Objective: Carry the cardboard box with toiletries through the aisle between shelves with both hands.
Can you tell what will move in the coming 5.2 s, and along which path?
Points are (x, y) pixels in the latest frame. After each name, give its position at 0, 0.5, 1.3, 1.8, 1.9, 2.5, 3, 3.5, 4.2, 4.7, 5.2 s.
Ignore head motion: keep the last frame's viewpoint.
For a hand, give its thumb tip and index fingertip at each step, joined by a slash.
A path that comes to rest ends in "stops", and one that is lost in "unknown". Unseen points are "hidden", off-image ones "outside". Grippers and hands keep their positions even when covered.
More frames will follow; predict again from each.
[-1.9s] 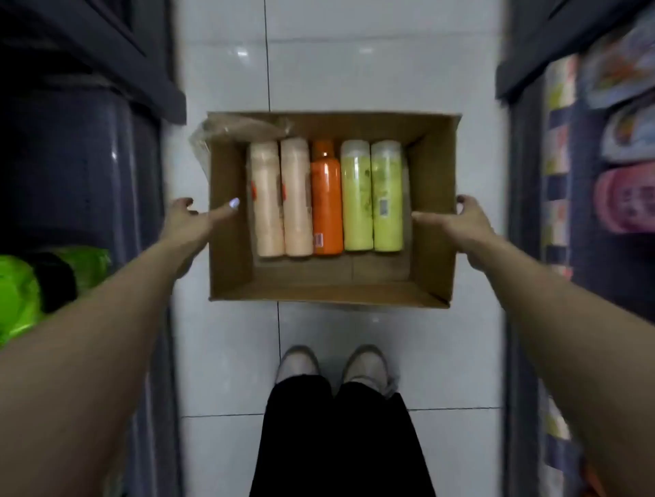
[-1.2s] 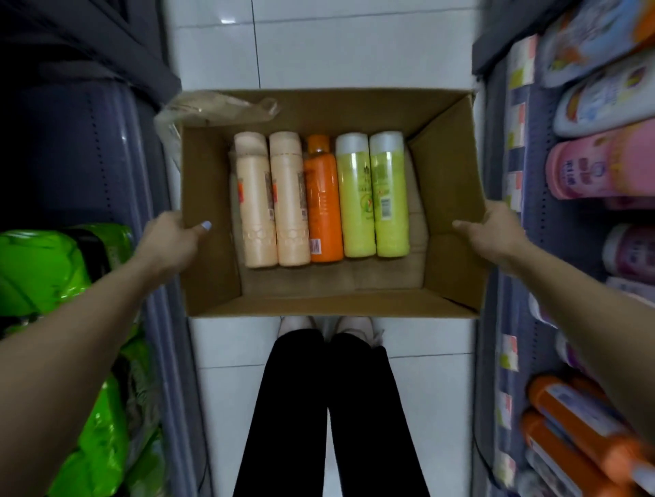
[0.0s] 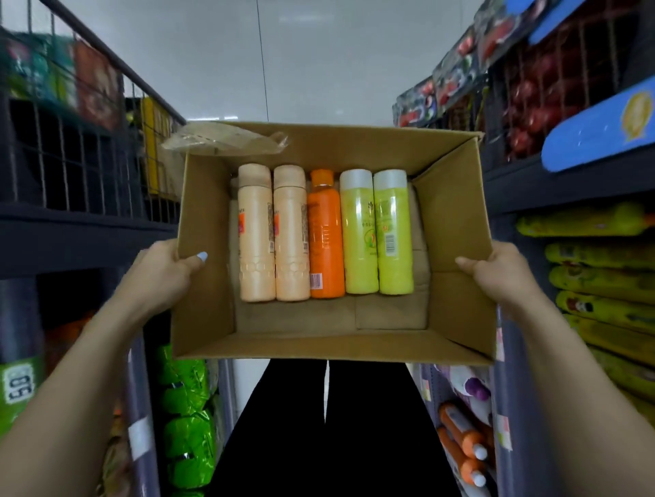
open cardboard box: (332, 244) outside outside hidden hidden hidden hidden outside outside outside outside
peach toiletry bottle: (256, 233) outside outside outside outside outside outside outside outside outside outside
peach toiletry bottle: (291, 233) outside outside outside outside outside outside outside outside outside outside
orange toiletry bottle: (325, 236) outside outside outside outside outside outside outside outside outside outside
lime green bottle with white cap: (358, 232) outside outside outside outside outside outside outside outside outside outside
lime green bottle with white cap: (393, 232) outside outside outside outside outside outside outside outside outside outside
left hand: (209, 249)/(210, 263) outside outside outside outside outside outside outside outside outside outside
right hand: (457, 255)/(456, 247) (458, 17)/(461, 24) outside outside outside outside outside outside outside outside outside

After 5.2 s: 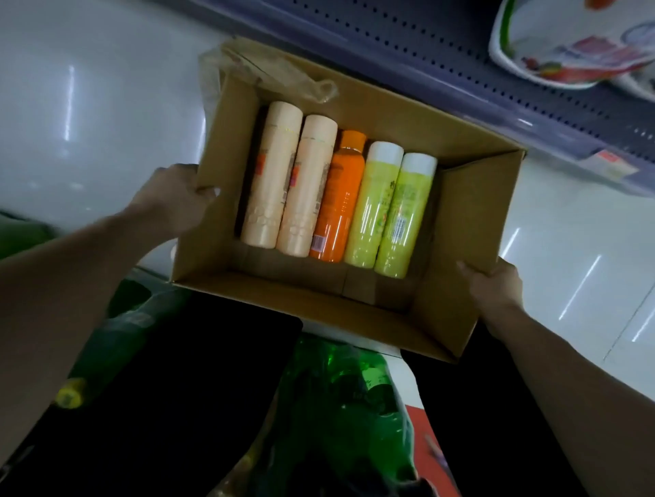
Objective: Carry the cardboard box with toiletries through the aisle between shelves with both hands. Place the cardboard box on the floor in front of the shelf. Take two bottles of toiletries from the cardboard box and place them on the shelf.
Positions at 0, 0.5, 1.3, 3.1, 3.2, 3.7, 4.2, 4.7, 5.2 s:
open cardboard box: (346, 205) (390, 217) hidden hidden hidden hidden hidden hidden hidden
peach toiletry bottle: (271, 175) (300, 174) (345, 181) hidden hidden hidden hidden hidden hidden
peach toiletry bottle: (307, 185) (328, 188) (372, 194) hidden hidden hidden hidden hidden hidden
orange toiletry bottle: (339, 198) (360, 205) (396, 226) (396, 226) (396, 226) hidden hidden hidden hidden
lime green bottle with white cap: (374, 205) (390, 215) (420, 224) (420, 224) (420, 224) hidden hidden hidden hidden
lime green bottle with white cap: (405, 215) (418, 230) (442, 237) outside hidden hidden hidden hidden hidden
left hand: (222, 180)/(213, 185) (251, 176)/(236, 179) (374, 242)/(366, 203) unknown
right hand: (459, 261)/(467, 260) (458, 282)/(459, 282) (438, 259)/(448, 251) outside unknown

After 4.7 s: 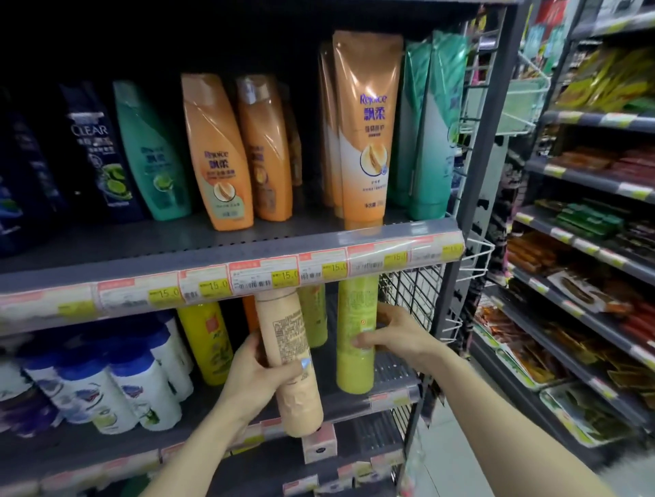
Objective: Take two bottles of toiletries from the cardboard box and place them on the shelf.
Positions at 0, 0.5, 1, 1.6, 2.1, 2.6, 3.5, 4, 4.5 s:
peach toiletry bottle: (289, 359) (254, 374) (259, 379) (260, 379) (259, 379) (290, 377) (364, 313) (358, 313) (354, 309)
lime green bottle with white cap: (357, 328) (325, 328) (319, 324) (312, 325) stops
left hand: (303, 372)/(290, 332) (273, 391)/(255, 351) (280, 399)/(260, 356) (279, 406)/(264, 362) (278, 406)/(264, 362) (320, 405)/(290, 368) (355, 428)/(346, 393) unknown
right hand: (351, 346)/(352, 318) (324, 352)/(323, 321) (303, 352)/(319, 318) (294, 353)/(324, 324) (284, 349)/(327, 322) (332, 337)/(346, 320) (357, 300)/(366, 273) (346, 305)/(348, 271) (349, 311)/(348, 284)

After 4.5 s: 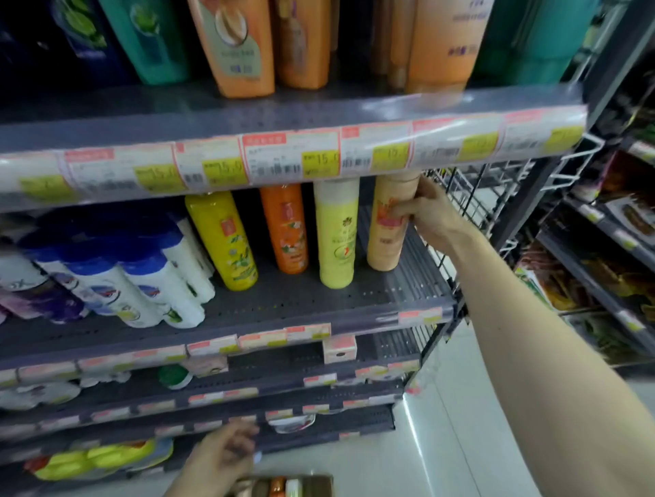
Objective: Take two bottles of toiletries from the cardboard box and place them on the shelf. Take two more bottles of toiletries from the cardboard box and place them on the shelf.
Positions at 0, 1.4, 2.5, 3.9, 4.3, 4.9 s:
peach toiletry bottle: (260, 489) (260, 489) outside outside outside (297, 426)
lime green bottle with white cap: (294, 488) (294, 488) outside outside (349, 493) (418, 483)
left hand: (233, 464)/(250, 446) outside/(265, 493) outside outside outside/(295, 486) (342, 444)/(321, 396)
right hand: (387, 221)/(387, 190) (336, 487)/(349, 471) outside outside outside/(346, 486) (394, 450)/(401, 383)

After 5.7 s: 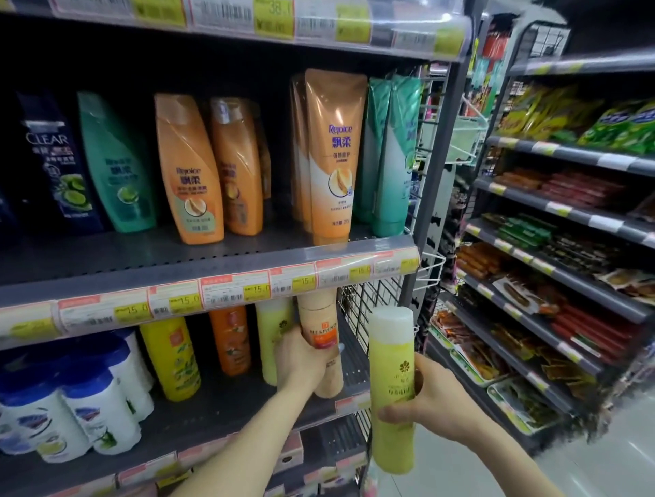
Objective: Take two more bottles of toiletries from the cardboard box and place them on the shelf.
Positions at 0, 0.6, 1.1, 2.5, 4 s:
peach toiletry bottle: (321, 340) (323, 328) (336, 326) stops
lime green bottle with white cap: (392, 389) (363, 372) (283, 359) (294, 347) hidden
left hand: (348, 345)/(319, 332) (333, 357)/(312, 338) (204, 427)/(204, 406) (202, 440)/(205, 419) outside
right hand: (383, 422)/(390, 377) (346, 403)/(360, 361) (247, 392)/(284, 355) (264, 376)/(300, 347) outside

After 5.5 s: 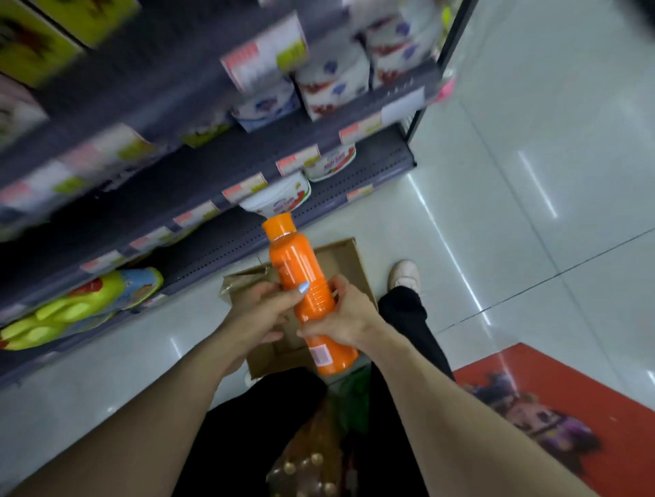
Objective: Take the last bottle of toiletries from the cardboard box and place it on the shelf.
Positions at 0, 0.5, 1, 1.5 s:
orange toiletry bottle: (309, 295) (88, 326) hidden hidden
right hand: (297, 331)/(320, 294) outside/(238, 265) unknown

